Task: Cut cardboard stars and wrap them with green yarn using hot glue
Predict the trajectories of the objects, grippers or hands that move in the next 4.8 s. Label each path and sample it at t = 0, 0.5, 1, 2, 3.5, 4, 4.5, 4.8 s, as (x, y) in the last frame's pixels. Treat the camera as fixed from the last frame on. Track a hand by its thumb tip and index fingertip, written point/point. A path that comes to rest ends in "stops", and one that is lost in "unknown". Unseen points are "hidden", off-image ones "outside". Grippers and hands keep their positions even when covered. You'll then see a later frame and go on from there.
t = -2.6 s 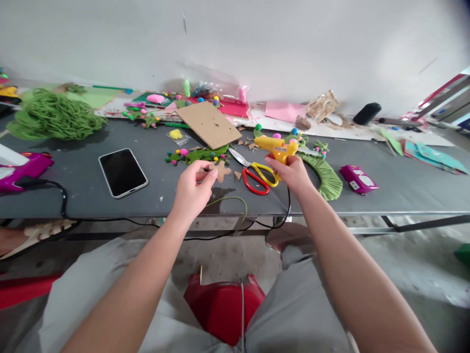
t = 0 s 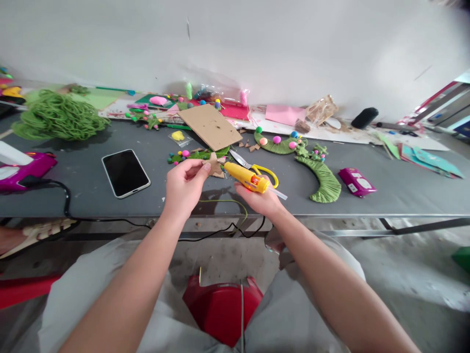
yellow hot glue gun: (248, 178) (247, 179) (248, 179) (249, 178) (252, 176) (277, 160) (282, 161) (283, 160)
green yarn strand: (234, 202) (234, 202) (234, 202) (234, 202) (234, 202) (234, 204) (232, 211) (233, 209)
right hand: (237, 187)/(245, 193) (238, 188)/(246, 193) (239, 187)/(246, 193) (240, 187)/(247, 193) (244, 184)/(246, 189) (264, 165)/(268, 167) (274, 170)/(283, 169) (272, 178)/(281, 184)

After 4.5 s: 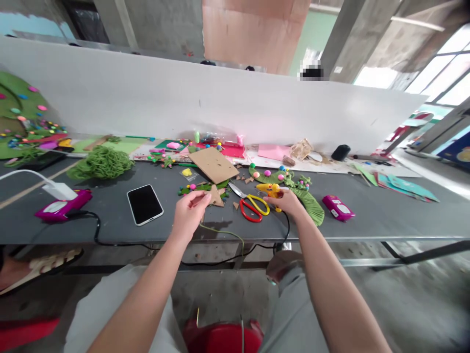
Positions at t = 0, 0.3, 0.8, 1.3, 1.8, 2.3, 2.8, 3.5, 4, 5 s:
small cardboard star: (216, 195) (219, 196) (226, 201) (222, 199) (221, 201) (231, 210) (231, 212) (229, 210) stops
green yarn strand: (229, 233) (230, 231) (217, 241) (238, 237) (254, 233) (254, 232) (255, 232) (257, 233) (251, 243) (248, 243)
left hand: (214, 194)/(211, 195) (217, 198)/(214, 198) (224, 201)/(221, 201) (219, 200)/(217, 199) (220, 202)/(218, 200) (230, 208)/(228, 207) (232, 211)/(228, 208) (228, 210)/(225, 205) (230, 211)/(224, 200) (226, 209)/(223, 200)
right hand: (265, 198)/(273, 198) (261, 205)/(270, 211) (211, 228)/(216, 217) (223, 215)/(223, 220) (245, 202)/(245, 208) (242, 206)/(237, 205) (240, 207)/(236, 207) (244, 198)/(245, 202) (236, 207)/(237, 210) (236, 209)/(235, 208)

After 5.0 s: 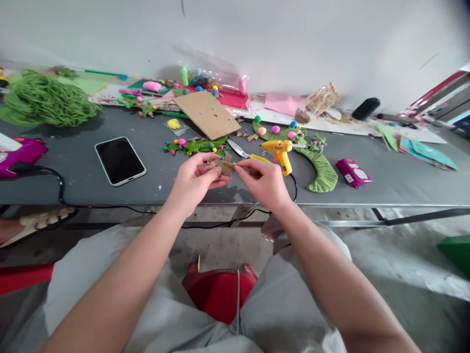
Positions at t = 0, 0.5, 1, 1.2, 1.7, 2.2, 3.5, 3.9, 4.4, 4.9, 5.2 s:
small cardboard star: (226, 167) (227, 168) (226, 168) (226, 168) (233, 180) (235, 197) (232, 176) (235, 184) (240, 207) stops
green yarn strand: (251, 210) (251, 212) (252, 211) (255, 207) (257, 204) (256, 205) (241, 181) (251, 211) (254, 210) (262, 206) (257, 209)
left hand: (224, 168)/(220, 158) (226, 164)/(220, 161) (224, 164)/(220, 161) (223, 164)/(219, 161) (231, 174)/(227, 172) (239, 190)/(237, 191) (230, 171)/(229, 169) (235, 178)/(234, 178) (243, 199)/(239, 204) (243, 201)/(240, 204) (244, 200)/(243, 204)
right hand: (237, 169)/(236, 169) (237, 170)/(235, 170) (237, 172)/(235, 172) (238, 170)/(237, 173) (239, 177)/(239, 180) (235, 180)/(242, 184) (245, 178)/(244, 183) (244, 183)/(243, 187) (243, 187)/(244, 191) (245, 188)/(252, 195) (244, 197)/(250, 201)

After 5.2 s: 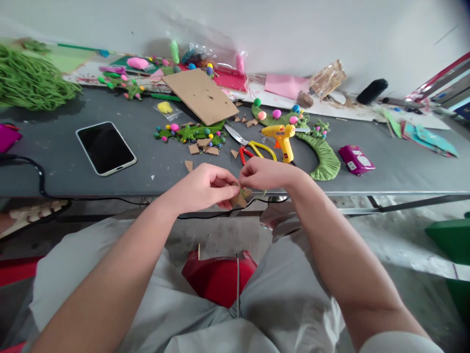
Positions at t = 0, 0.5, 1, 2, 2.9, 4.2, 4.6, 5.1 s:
small cardboard star: (241, 196) (241, 191) (236, 203) (232, 172) (237, 176) (228, 167) (227, 161) (230, 161)
green yarn strand: (257, 199) (247, 187) (239, 193) (238, 173) (265, 192) (231, 169) (232, 161) (255, 195)
left hand: (243, 190)/(242, 194) (241, 184)/(240, 185) (241, 193)/(235, 201) (232, 166)/(231, 163) (238, 176)/(231, 166) (234, 165)/(223, 162) (231, 161)/(221, 157) (230, 160)/(223, 154)
right hand: (243, 186)/(249, 190) (244, 189)/(249, 195) (235, 180)/(238, 188) (245, 177)/(254, 186) (236, 163)/(245, 172) (237, 175)/(235, 178) (240, 172)/(236, 176) (236, 162)/(236, 167)

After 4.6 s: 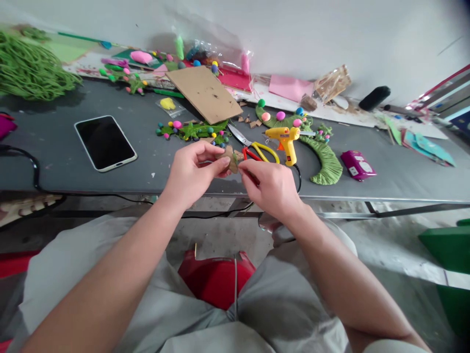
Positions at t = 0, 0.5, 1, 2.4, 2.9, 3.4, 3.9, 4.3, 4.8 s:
small cardboard star: (231, 161) (234, 162) (226, 161) (232, 169) (225, 165) (222, 152) (226, 159) (227, 165) (218, 156)
green yarn strand: (236, 162) (258, 198) (260, 192) (258, 193) (257, 195) (257, 196) (256, 194) (256, 193) (251, 200)
left hand: (235, 161)/(225, 156) (235, 161)/(227, 154) (231, 165)/(225, 162) (232, 168)/(227, 162) (228, 165)/(221, 160) (222, 151)/(213, 146) (226, 157)/(221, 150) (229, 164)/(223, 159) (223, 156)/(215, 151)
right hand: (244, 173)/(239, 177) (240, 162)/(240, 168) (230, 150)/(235, 158) (233, 161)/(238, 168) (231, 163)/(238, 169) (225, 162)/(232, 171) (233, 156)/(236, 166) (228, 154)/(236, 162) (228, 160)/(224, 164)

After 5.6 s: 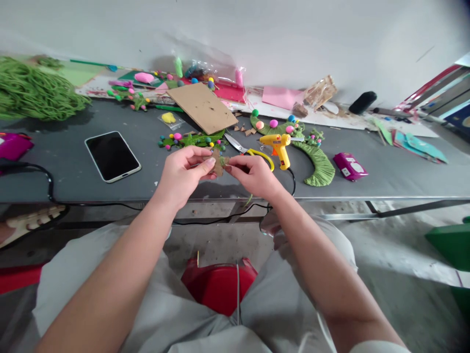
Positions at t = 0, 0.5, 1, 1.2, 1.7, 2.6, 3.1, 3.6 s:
small cardboard star: (219, 164) (226, 172) (219, 165) (220, 161) (225, 171) (216, 162) (221, 169) (219, 171)
green yarn strand: (248, 201) (251, 193) (247, 201) (245, 206) (253, 198) (219, 162) (253, 198) (251, 198)
left hand: (218, 162)/(213, 156) (228, 171)/(222, 165) (222, 164)/(216, 160) (219, 159)/(214, 154) (226, 166)/(220, 161) (218, 160)/(211, 156) (223, 167)/(217, 162) (219, 168)/(217, 165)
right hand: (227, 168)/(224, 174) (231, 160)/(234, 165) (229, 167)/(226, 172) (233, 173)/(227, 178) (233, 173)/(233, 179) (228, 173)/(224, 177) (230, 168)/(226, 171) (230, 171)/(231, 179)

